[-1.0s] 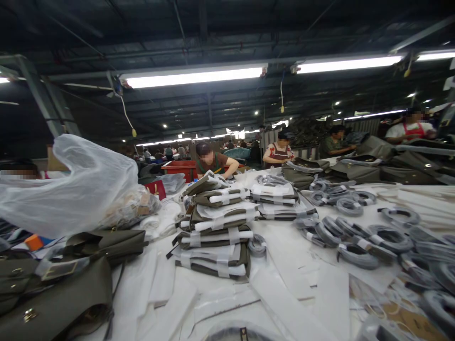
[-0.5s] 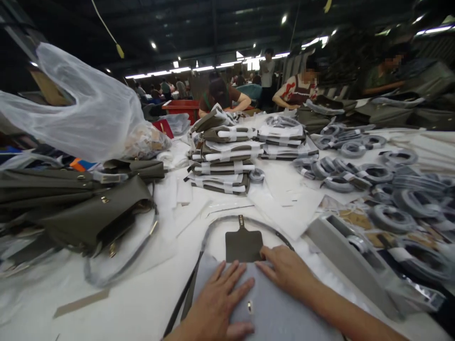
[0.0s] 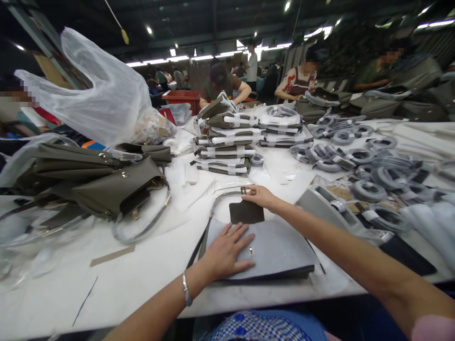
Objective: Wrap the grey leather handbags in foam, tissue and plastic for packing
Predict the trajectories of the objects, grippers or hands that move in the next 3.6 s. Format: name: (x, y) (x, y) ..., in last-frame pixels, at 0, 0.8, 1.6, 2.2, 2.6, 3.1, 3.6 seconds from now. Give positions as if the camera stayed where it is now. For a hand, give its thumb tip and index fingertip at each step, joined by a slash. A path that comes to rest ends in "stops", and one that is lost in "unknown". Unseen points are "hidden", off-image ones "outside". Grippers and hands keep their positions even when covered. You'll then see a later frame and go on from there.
grey leather handbag: (255, 246) (248, 253) (251, 254) (244, 248) (247, 249) (251, 250) (247, 248)
flat white foam strip: hidden hidden hidden hidden (199, 192) (224, 214) (237, 247)
left hand: (252, 265)/(254, 235) (249, 265)/(246, 246) (255, 294)/(260, 270) (258, 280)/(261, 273) unknown
right hand: (241, 196)/(239, 196) (258, 250)/(244, 250) (254, 251)/(252, 257) (177, 204)/(181, 197) (201, 190)/(193, 190) (239, 204)/(220, 200) (264, 258)/(246, 247)

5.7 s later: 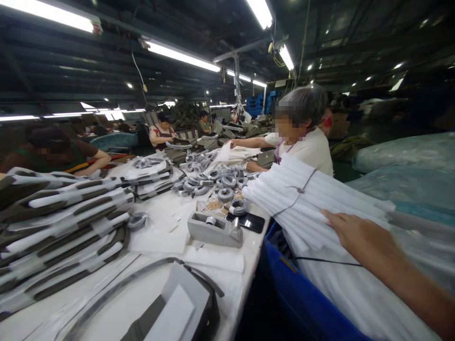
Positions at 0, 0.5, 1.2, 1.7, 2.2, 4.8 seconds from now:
flat white foam strip: (169, 318) (169, 318) outside outside outside outside
long folded white foam strip: (334, 220) (304, 291) outside outside outside outside

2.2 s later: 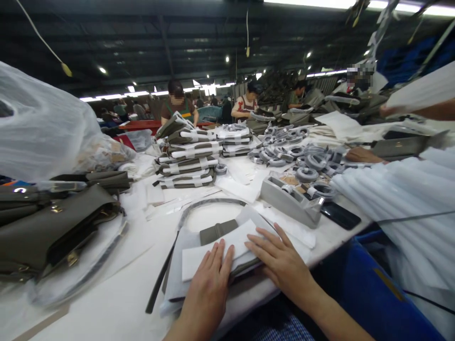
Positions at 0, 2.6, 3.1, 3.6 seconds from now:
grey leather handbag: (220, 254) (207, 233) hidden hidden
flat white foam strip: (219, 249) (177, 246) hidden hidden
long folded white foam strip: (231, 281) (213, 239) hidden hidden
left hand: (217, 277)/(232, 250) (202, 256)/(193, 234) unknown
right hand: (262, 259)/(247, 246) (278, 224)/(270, 215) (274, 217)/(272, 219) (269, 205)/(266, 209)

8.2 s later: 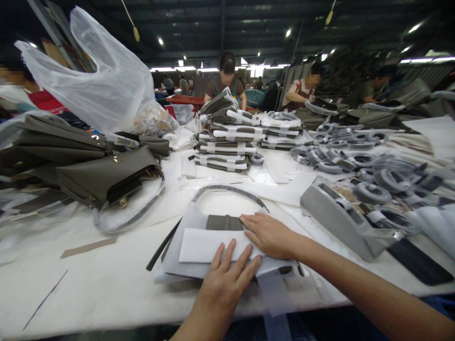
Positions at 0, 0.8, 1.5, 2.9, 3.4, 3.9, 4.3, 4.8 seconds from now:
translucent tissue strip: (270, 282) (272, 299) (278, 310) (261, 254) (257, 239) (262, 244) (276, 329) outside
right hand: (245, 232)/(239, 220) (269, 271)/(256, 245) (280, 282)/(269, 261) (258, 237)/(244, 236) (255, 223)/(250, 226) (271, 235)/(254, 230) outside/(286, 318) (282, 332)/(266, 327)

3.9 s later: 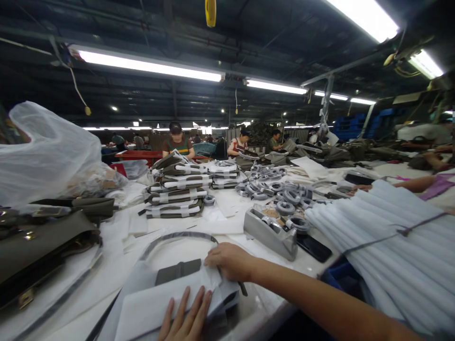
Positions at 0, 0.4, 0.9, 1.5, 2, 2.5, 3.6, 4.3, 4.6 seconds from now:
translucent tissue strip: (212, 278) outside outside outside (214, 294) (213, 285) stops
left hand: (195, 314)/(208, 296) (204, 317)/(210, 293) (206, 317)/(210, 294) (206, 321)/(212, 297) (204, 320)/(209, 303) (213, 326)/(216, 295) (208, 320)/(213, 296) stops
right hand: (218, 266)/(204, 267) outside outside (233, 340)/outside (218, 282)/(210, 288) (207, 276)/(207, 266) unknown

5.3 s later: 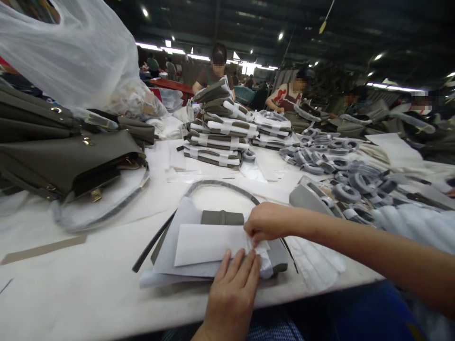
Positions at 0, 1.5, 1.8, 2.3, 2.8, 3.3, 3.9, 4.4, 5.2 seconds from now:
grey leather handbag: (217, 244) (219, 244) (219, 244) (221, 241) (229, 237) (235, 234) (227, 224) (227, 224) (224, 218)
flat white foam strip: (215, 243) (220, 241) (219, 241) (218, 238) (229, 226) (236, 227) (218, 214) (218, 214) (211, 212)
long folded white foam strip: hidden hidden hidden hidden (233, 253) (241, 251) (221, 238) (222, 238) (220, 231)
translucent tissue strip: (261, 256) (258, 247) (256, 247) (257, 244) (264, 228) (269, 226) (250, 201) (250, 200) (249, 196)
piece of clear tape: (253, 243) (250, 235) (248, 237) (252, 232) hidden hidden hidden hidden hidden
translucent tissue strip: hidden hidden hidden hidden hidden (358, 285) (358, 285) (328, 257) (293, 305)
left hand: (257, 277)/(262, 258) (261, 278)/(261, 258) (256, 275)/(260, 256) (251, 270)/(258, 255) (210, 269)/(224, 242) (209, 270)/(219, 249) (200, 259)/(201, 241) (201, 257)/(201, 238) (199, 255)/(194, 236)
right hand: (254, 242)/(255, 239) (246, 223)/(242, 212) (244, 230)/(243, 220) (249, 213)/(245, 212) (277, 250)/(257, 237) (256, 279)/(257, 272) (297, 231)/(287, 220) (303, 221)/(297, 221) (256, 236)/(258, 209)

